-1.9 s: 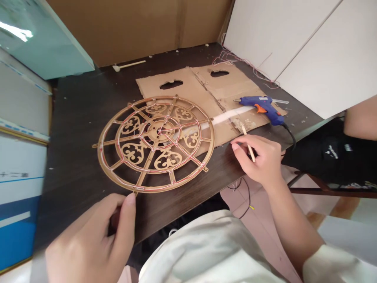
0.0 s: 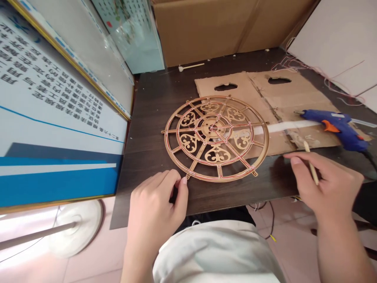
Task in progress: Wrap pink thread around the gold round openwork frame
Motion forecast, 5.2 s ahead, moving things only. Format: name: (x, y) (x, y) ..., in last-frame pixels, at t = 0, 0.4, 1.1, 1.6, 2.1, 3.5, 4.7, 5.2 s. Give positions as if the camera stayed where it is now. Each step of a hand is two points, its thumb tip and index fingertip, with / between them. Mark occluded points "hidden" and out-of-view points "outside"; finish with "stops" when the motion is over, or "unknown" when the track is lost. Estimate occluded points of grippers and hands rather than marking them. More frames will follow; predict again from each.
plain wooden stick: (311, 164) (254, 204) (243, 215) (241, 211) (238, 209) (236, 208) (231, 213) (262, 225)
left hand: (179, 178)/(175, 196) (203, 199)/(204, 196) (214, 205)/(225, 213) (212, 201)/(222, 208) (211, 199)/(220, 208) (210, 198)/(218, 210) (206, 198)/(212, 211) unknown
right hand: (294, 158)/(289, 158) (278, 227)/(251, 239) (262, 236)/(239, 252) (257, 231)/(234, 247) (255, 229)/(231, 244) (250, 227)/(230, 242) (248, 244)/(224, 246) (265, 264)/(245, 242)

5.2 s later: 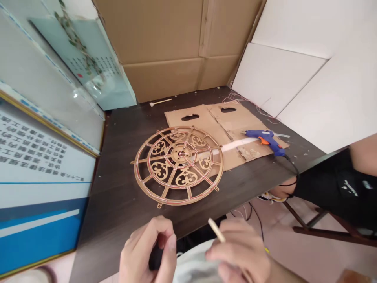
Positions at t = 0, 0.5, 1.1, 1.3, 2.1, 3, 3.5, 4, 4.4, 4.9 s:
gold round openwork frame: (181, 157) (181, 157) (178, 159) (179, 158) (179, 156) (172, 156) stops
plain wooden stick: (222, 239) (239, 191) (239, 193) (240, 192) (241, 192) (239, 193) (242, 145) (192, 96) (183, 101) (170, 93)
right hand: (223, 274)/(212, 261) (231, 188)/(226, 189) (231, 189)/(225, 191) (231, 189)/(226, 192) (232, 190)/(226, 192) (231, 190)/(226, 193) (224, 148)/(221, 145) (182, 101)/(179, 97) (174, 101)/(175, 101) (163, 89)/(168, 101)

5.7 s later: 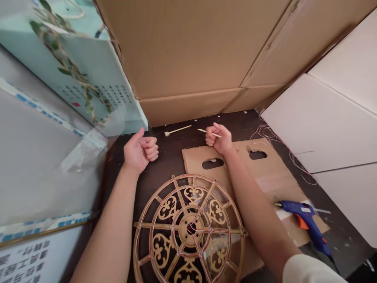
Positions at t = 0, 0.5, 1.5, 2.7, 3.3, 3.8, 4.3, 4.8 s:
plain wooden stick: (209, 133) (209, 135) (203, 143) (198, 144) stops
left hand: (143, 130)/(142, 147) (148, 130)/(140, 153) (164, 155)/(145, 155) (170, 151)/(154, 150) (171, 152)/(153, 153) (171, 151)/(152, 152) (174, 152)/(151, 151) (175, 151)/(148, 151)
right hand: (212, 123)/(214, 137) (214, 116)/(217, 137) (203, 128)/(213, 142) (196, 133)/(208, 142) (194, 136)/(208, 144) (194, 135)/(208, 143) (190, 135)/(205, 143) (190, 134)/(204, 142)

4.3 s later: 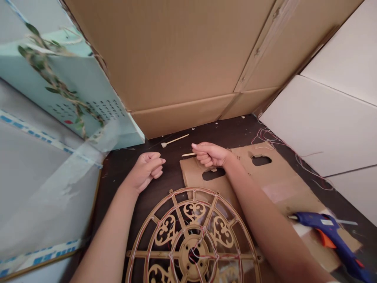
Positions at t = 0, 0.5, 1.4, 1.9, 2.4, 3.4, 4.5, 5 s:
left hand: (171, 164)/(147, 165) (172, 163)/(144, 164) (168, 162)/(145, 166) (172, 165)/(150, 168) (171, 159)/(155, 166) (172, 160)/(154, 167) (173, 160)/(157, 167) (172, 157)/(153, 162)
right hand: (188, 145)/(204, 152) (188, 144)/(203, 151) (191, 143)/(206, 152) (195, 139)/(206, 148) (194, 139)/(205, 150) (195, 139)/(205, 151) (194, 139)/(203, 151) (191, 142)/(198, 151)

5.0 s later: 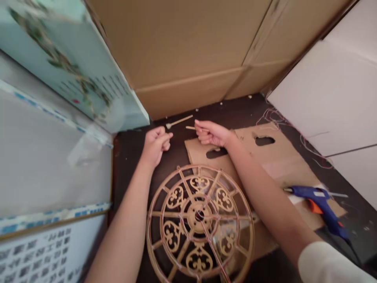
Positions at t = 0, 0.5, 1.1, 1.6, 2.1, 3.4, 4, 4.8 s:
plain wooden stick: (196, 129) (197, 127) (200, 126) (199, 127) (197, 120) (193, 120) (194, 120) (191, 121)
wooden stick with glue blob: (180, 121) (178, 120) (176, 126) (184, 129) (184, 126) (181, 127) (181, 130) (183, 132)
left hand: (176, 134)/(158, 138) (166, 128)/(162, 125) (175, 141)/(172, 138) (175, 139)/(178, 138) (173, 137)/(176, 138) (170, 137)/(178, 134) (171, 137)/(175, 135) (176, 140)/(179, 138)
right hand: (193, 120)/(201, 129) (191, 120)/(200, 129) (192, 120)/(199, 129) (195, 121)/(192, 125) (187, 126)/(185, 128) (183, 133)/(183, 126) (186, 132)/(182, 128) (184, 134)/(177, 129)

